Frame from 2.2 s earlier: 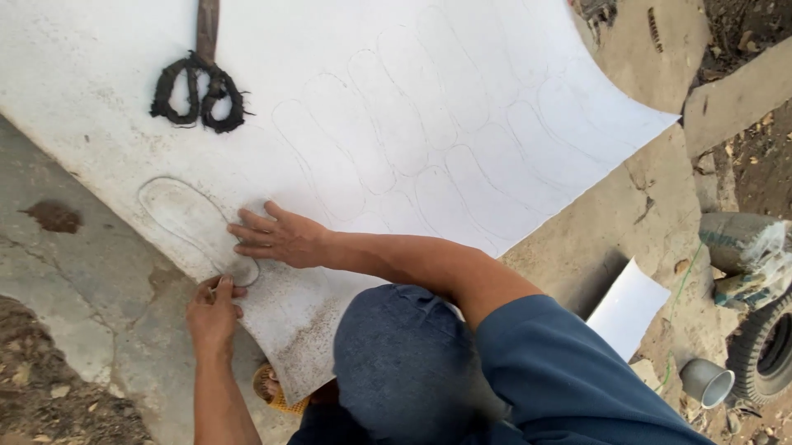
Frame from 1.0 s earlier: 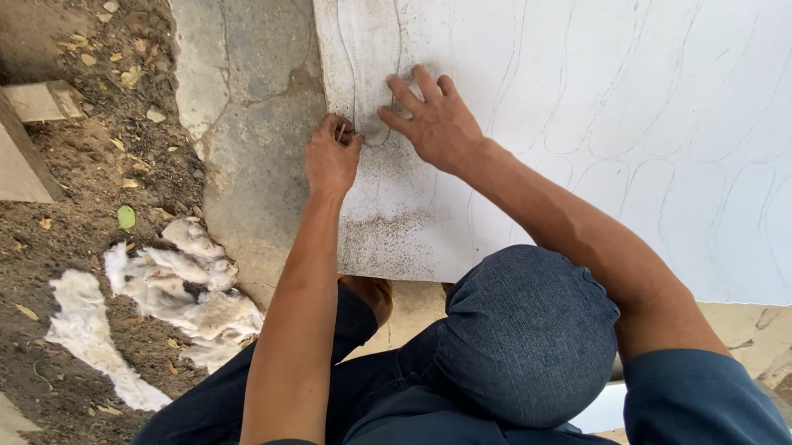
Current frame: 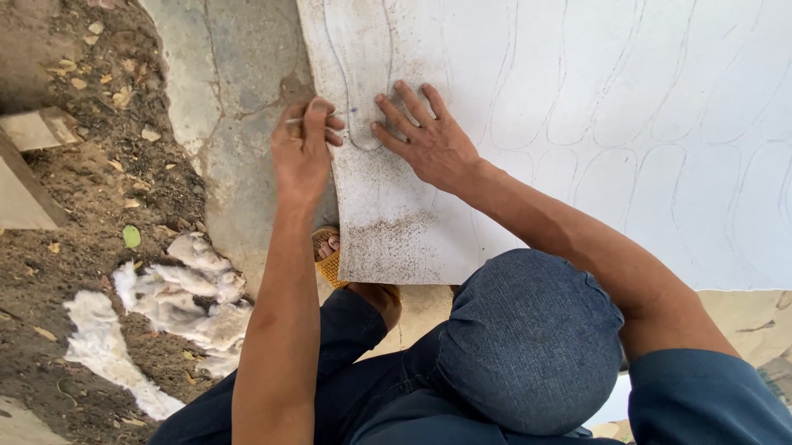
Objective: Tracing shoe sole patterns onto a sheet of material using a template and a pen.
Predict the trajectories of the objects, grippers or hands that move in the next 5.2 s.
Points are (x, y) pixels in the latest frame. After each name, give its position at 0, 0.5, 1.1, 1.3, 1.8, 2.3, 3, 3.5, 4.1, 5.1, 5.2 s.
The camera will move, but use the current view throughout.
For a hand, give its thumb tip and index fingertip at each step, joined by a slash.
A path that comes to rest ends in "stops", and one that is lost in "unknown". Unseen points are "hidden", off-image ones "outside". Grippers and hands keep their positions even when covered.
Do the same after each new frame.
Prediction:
shoe sole template: (359, 68) (359, 16) (360, 37) (360, 49) (359, 24) (377, 54) (377, 45) (366, 53) (360, 56) (358, 60) (359, 64)
thin blue-tipped pen: (297, 120) (373, 39) (385, 59) (386, 78) (375, 68) (373, 8) outside outside outside (329, 33) (334, 44)
left hand: (319, 102)/(334, 108) (378, 42)/(381, 30) (384, 78)/(384, 61) (380, 97)/(382, 81) (383, 63)/(382, 68) outside/(377, 8) outside outside outside (343, 56)/(339, 53) (345, 65)/(343, 63)
right hand: (411, 149)/(374, 126) (411, 145)/(377, 127) (407, 145)/(377, 124) (405, 145)/(376, 124) (396, 133)/(381, 117) (379, 97)/(369, 87) (383, 85)/(354, 44) (384, 61)/(351, 18) (387, 51)/(345, 3) (389, 82)/(348, 9) (385, 89)/(348, 10)

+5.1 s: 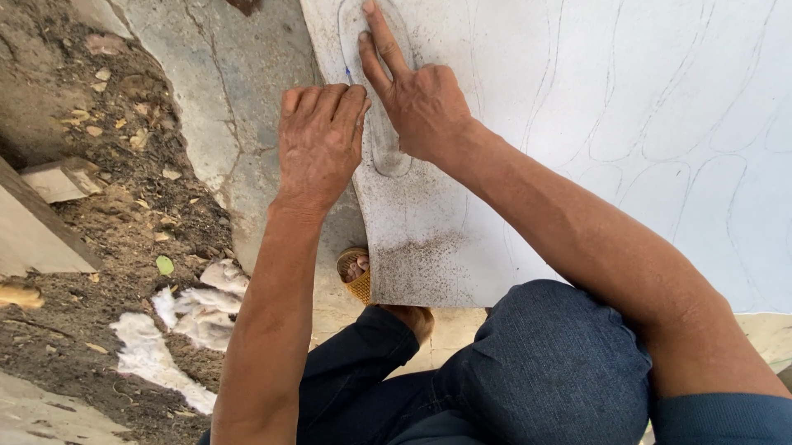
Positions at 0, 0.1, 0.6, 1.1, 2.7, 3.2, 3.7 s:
shoe sole template: (379, 89) (380, 93) (384, 108) (382, 118) hidden hidden (386, 124)
thin blue-tipped pen: (349, 78) (355, 89) (375, 132) (376, 165) hidden (415, 172) (403, 176)
left hand: (366, 100)/(361, 98) (368, 109)/(366, 108) (377, 154)/(380, 149) (373, 185)/(379, 177) (412, 177)/(414, 172) (407, 194)/(415, 188) (407, 176)/(409, 171)
right hand: (413, 108)/(365, 37) (409, 114)/(365, 37) (408, 126)/(367, 41) (401, 143)/(372, 58) unknown

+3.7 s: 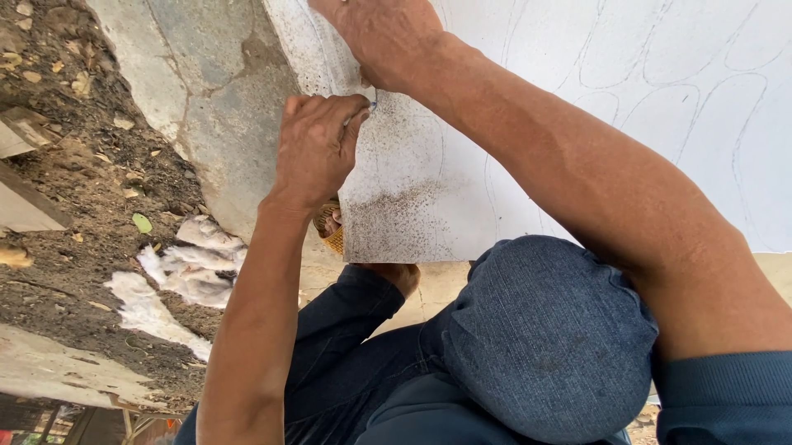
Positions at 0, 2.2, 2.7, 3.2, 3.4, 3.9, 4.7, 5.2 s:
shoe sole template: (343, 56) hidden hidden (337, 55) (337, 50) (327, 14) (334, 16) (323, 6)
thin blue-tipped pen: (359, 114) (368, 95) (349, 125) (310, 106) (304, 79) outside outside outside
left hand: (363, 113)/(366, 108) (359, 119)/(365, 112) (342, 137)/(345, 129) (313, 103)/(313, 98) (308, 71)/(308, 72) outside outside outside

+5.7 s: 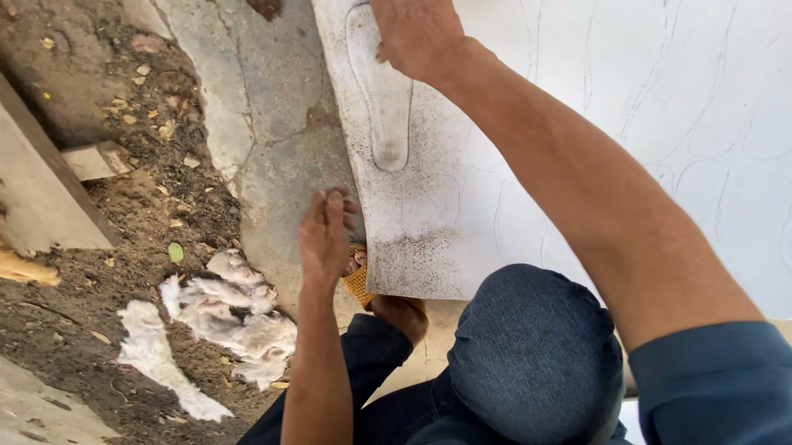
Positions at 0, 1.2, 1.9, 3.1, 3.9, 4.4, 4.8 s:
shoe sole template: (381, 87) (740, 70) outside outside outside outside hidden
thin blue-tipped pen: hidden hidden (398, 117) outside outside outside hidden
large white sheet: (582, 130) (582, 130) (582, 130) (582, 130) (582, 130) (582, 130) (519, 107)
left hand: (334, 197)/(351, 197) (431, 172)/(433, 175) (409, 65)/(403, 104) outside outside outside outside
right hand: (380, 55)/(397, 22) (755, 101)/(766, 74) (693, 22)/outside (660, 5)/outside (491, 127)/(535, 115) (415, 272)/(420, 265) (413, 284)/(409, 270)

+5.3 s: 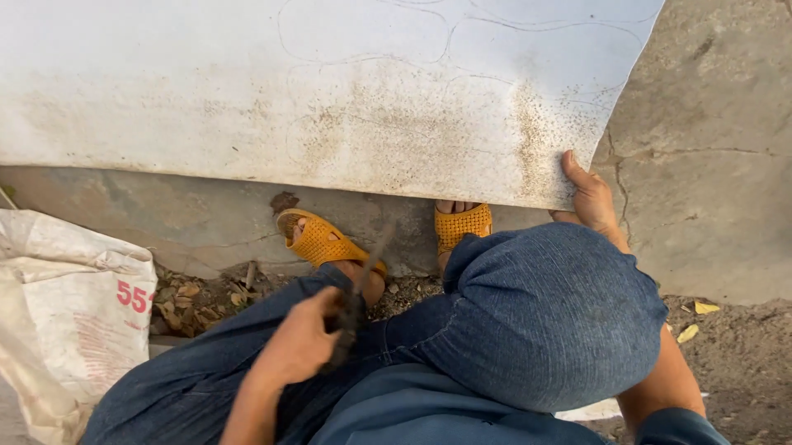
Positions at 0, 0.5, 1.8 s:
scissors with black wrapped handles: (355, 300) (421, 237) (424, 227)
large white sheet: (328, 93) (341, 110) (343, 107)
left hand: (350, 333)/(358, 317) (433, 263)/(421, 255) (434, 257)/(425, 243)
right hand: (563, 150)/(565, 175) (565, 145)/(546, 150) (556, 143)/(539, 145)

